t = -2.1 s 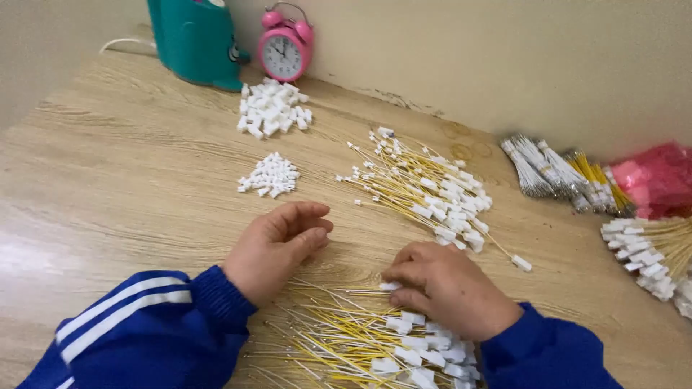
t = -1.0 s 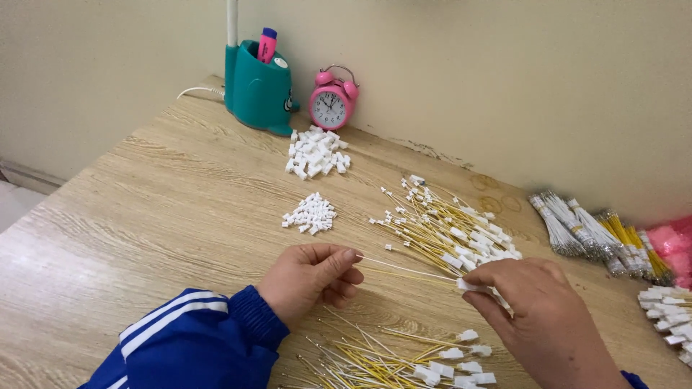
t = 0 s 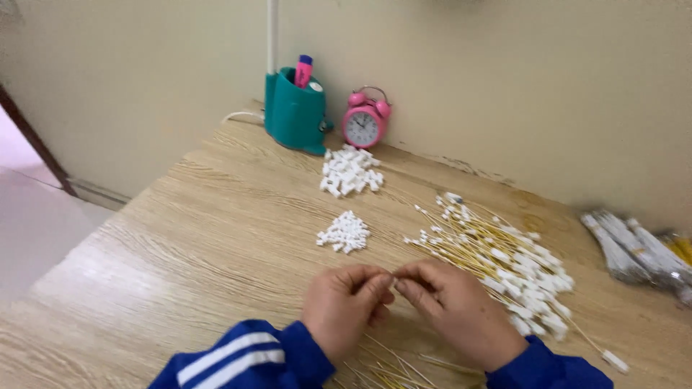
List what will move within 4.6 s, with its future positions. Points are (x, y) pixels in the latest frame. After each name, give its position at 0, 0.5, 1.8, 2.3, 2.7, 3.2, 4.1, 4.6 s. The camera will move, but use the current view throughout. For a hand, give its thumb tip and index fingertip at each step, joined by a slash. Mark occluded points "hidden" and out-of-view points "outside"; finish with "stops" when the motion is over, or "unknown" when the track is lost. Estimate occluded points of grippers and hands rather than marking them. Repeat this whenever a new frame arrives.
yellow and white wire pair with plug: (432, 294) (433, 287) (453, 290) (449, 291) (447, 287) (444, 291) (442, 295) (442, 286)
small white connector housing: hidden hidden (383, 271) (389, 279) (390, 276) (391, 276) (397, 285) (392, 277)
left hand: (389, 279)/(394, 288) (309, 221)/(310, 214) (378, 269)/(381, 266) (383, 274)/(386, 272) (383, 276)/(390, 270) (385, 279)/(390, 271) (393, 286)/(393, 279) (388, 279)/(388, 272)
right hand: (398, 285)/(390, 282) (403, 282)/(402, 284) (420, 283)/(417, 283) (420, 282)/(418, 284) (419, 279)/(417, 283) (419, 279)/(419, 285) (419, 285)/(424, 296) (424, 275)/(414, 275)

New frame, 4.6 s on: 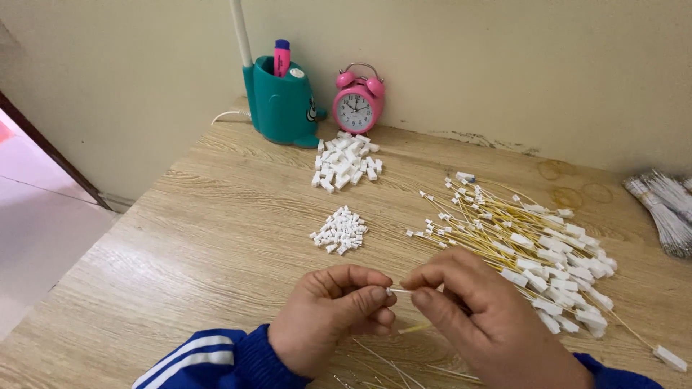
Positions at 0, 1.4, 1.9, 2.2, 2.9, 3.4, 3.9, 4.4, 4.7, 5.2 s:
left hand: (383, 294)/(385, 284) (376, 287)/(377, 279) (375, 284)/(376, 276) (377, 286)/(377, 277) (384, 294)/(385, 286) (383, 296)/(387, 288) (384, 299)/(387, 291) (387, 302)/(389, 293) (393, 304)/(395, 297) (394, 299)/(396, 295)
right hand: (416, 297)/(407, 294) (414, 300)/(400, 299) (408, 305)/(412, 307) (410, 296)/(409, 299) (413, 296)/(416, 303) (413, 299)/(421, 310) (412, 301)/(420, 313) (418, 305)/(427, 316) (417, 306)/(429, 316) (406, 309)/(418, 322)

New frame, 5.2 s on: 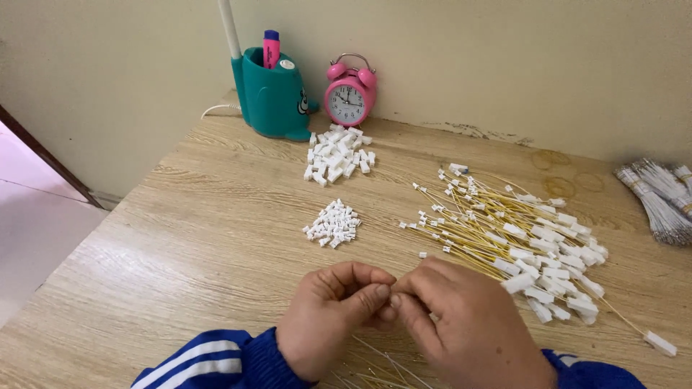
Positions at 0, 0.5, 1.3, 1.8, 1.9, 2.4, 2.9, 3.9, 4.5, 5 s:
yellow and white wire pair with plug: (435, 299) (435, 297) (437, 291) (434, 284) (431, 281) (441, 296) (441, 296) (441, 296) hidden hidden
yellow and white wire pair with plug: hidden hidden hidden hidden hidden (468, 367) (504, 317) (424, 307) (413, 301) (426, 293)
left hand: (386, 289)/(388, 285) (383, 289)/(386, 283) (380, 287)/(373, 271) (368, 276)/(386, 269) (369, 277)/(385, 270) (382, 292)/(388, 266) (381, 282)/(393, 275) (369, 271)/(373, 280) (370, 278)/(373, 301) (317, 235)/(317, 216)
right hand: (398, 299)/(409, 310) (402, 297)/(400, 306) (402, 295)/(407, 291) (480, 293)/(472, 280) (466, 278)/(496, 310) outside/(543, 377) (587, 376)/(581, 363) (493, 352)/(488, 326) (385, 286)/(386, 302) (391, 294)/(395, 302)

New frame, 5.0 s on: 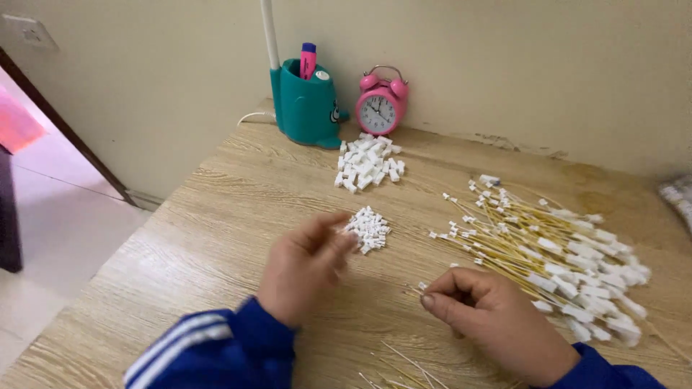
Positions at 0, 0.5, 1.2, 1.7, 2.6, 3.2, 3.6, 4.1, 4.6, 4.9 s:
yellow and white wire pair with plug: (460, 303) (456, 308) (462, 310) (479, 315) (477, 311) (474, 313) (473, 317) (475, 317) (452, 302) (451, 292)
small white connector housing: hidden hidden hidden (405, 285) (408, 284) (412, 293) (414, 296) (422, 302) (406, 288) (405, 284)
left hand: (353, 239)/(352, 220) (337, 236)/(338, 231) (344, 235)/(344, 236) (405, 295)/(401, 279) (401, 284)/(408, 276) (405, 293)/(412, 285) (407, 295)/(414, 287) (416, 304)/(419, 297) (399, 289)/(405, 281) (397, 287)/(401, 277)
right hand: (424, 302)/(427, 309) (423, 304)/(431, 320) (424, 303)/(430, 316) (439, 305)/(438, 318) (442, 304)/(443, 309) (446, 301)/(447, 309) (445, 298)/(446, 308) (442, 304)/(441, 309) (442, 321)/(434, 313) (439, 334)/(438, 339)

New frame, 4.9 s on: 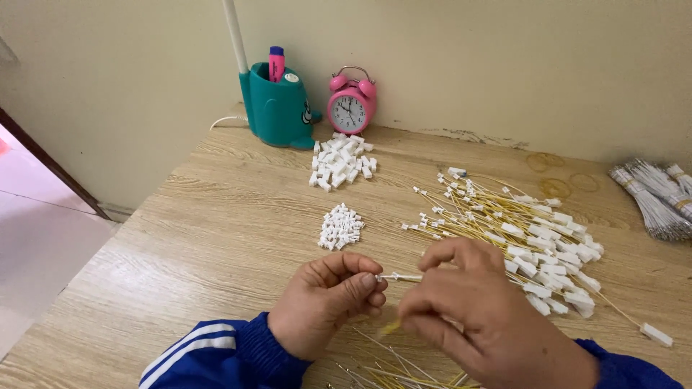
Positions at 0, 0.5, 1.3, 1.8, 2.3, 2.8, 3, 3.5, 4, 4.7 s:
yellow and white wire pair with plug: (419, 281) (436, 286) (437, 288) (431, 289) (429, 291) (428, 294) (433, 280) (446, 289) stops
small white connector housing: (378, 278) (386, 286) (386, 288) (388, 288) (390, 290) (392, 290) (393, 276) stops
yellow and white wire pair with plug: hidden hidden hidden hidden hidden hidden hidden hidden (517, 341) (537, 309)
left hand: (371, 281)/(375, 271) (379, 286)/(382, 279) (381, 288)/(384, 282) (381, 289)/(384, 282) (384, 290)/(388, 284) (386, 292)/(391, 285) (379, 280)/(383, 271) (383, 289)/(389, 273) (368, 284)/(380, 264) (429, 387)/(421, 372)
right hand: (407, 320)/(407, 325) (416, 288)/(417, 291) (418, 289)/(420, 292) (409, 284)/(413, 289) (407, 286)/(413, 293) (405, 286)/(409, 293) (412, 284)/(412, 278) (488, 347)/(485, 342) (568, 337)/(563, 326) (610, 327)/(607, 316)

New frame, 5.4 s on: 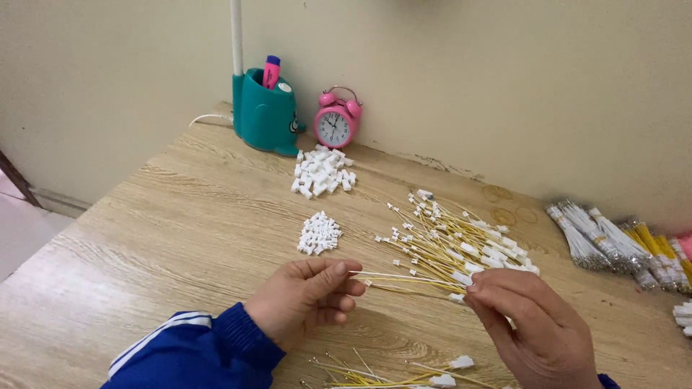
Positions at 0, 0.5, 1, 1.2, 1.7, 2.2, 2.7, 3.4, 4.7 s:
yellow and white wire pair with plug: (409, 278) (405, 284) (405, 285) (405, 290) (401, 284) (401, 287) (408, 290) (407, 290) (424, 290)
small white connector housing: hidden hidden hidden hidden hidden hidden hidden (309, 247) (344, 268)
left hand: (345, 267)/(359, 269) (342, 277)/(351, 273) (343, 281)/(354, 277) (347, 283)/(351, 282) (338, 267)/(336, 253) (355, 282)/(349, 264) (307, 244)/(311, 235) (311, 250)/(309, 243) (340, 269)/(347, 261)
right hand: (471, 301)/(477, 293) (464, 303)/(471, 287) (464, 301)/(472, 290) (462, 307)/(470, 293) (455, 311)/(458, 287) (367, 284)/(374, 299) (377, 285)/(377, 289) (382, 287)/(381, 292) (396, 288)/(395, 286)

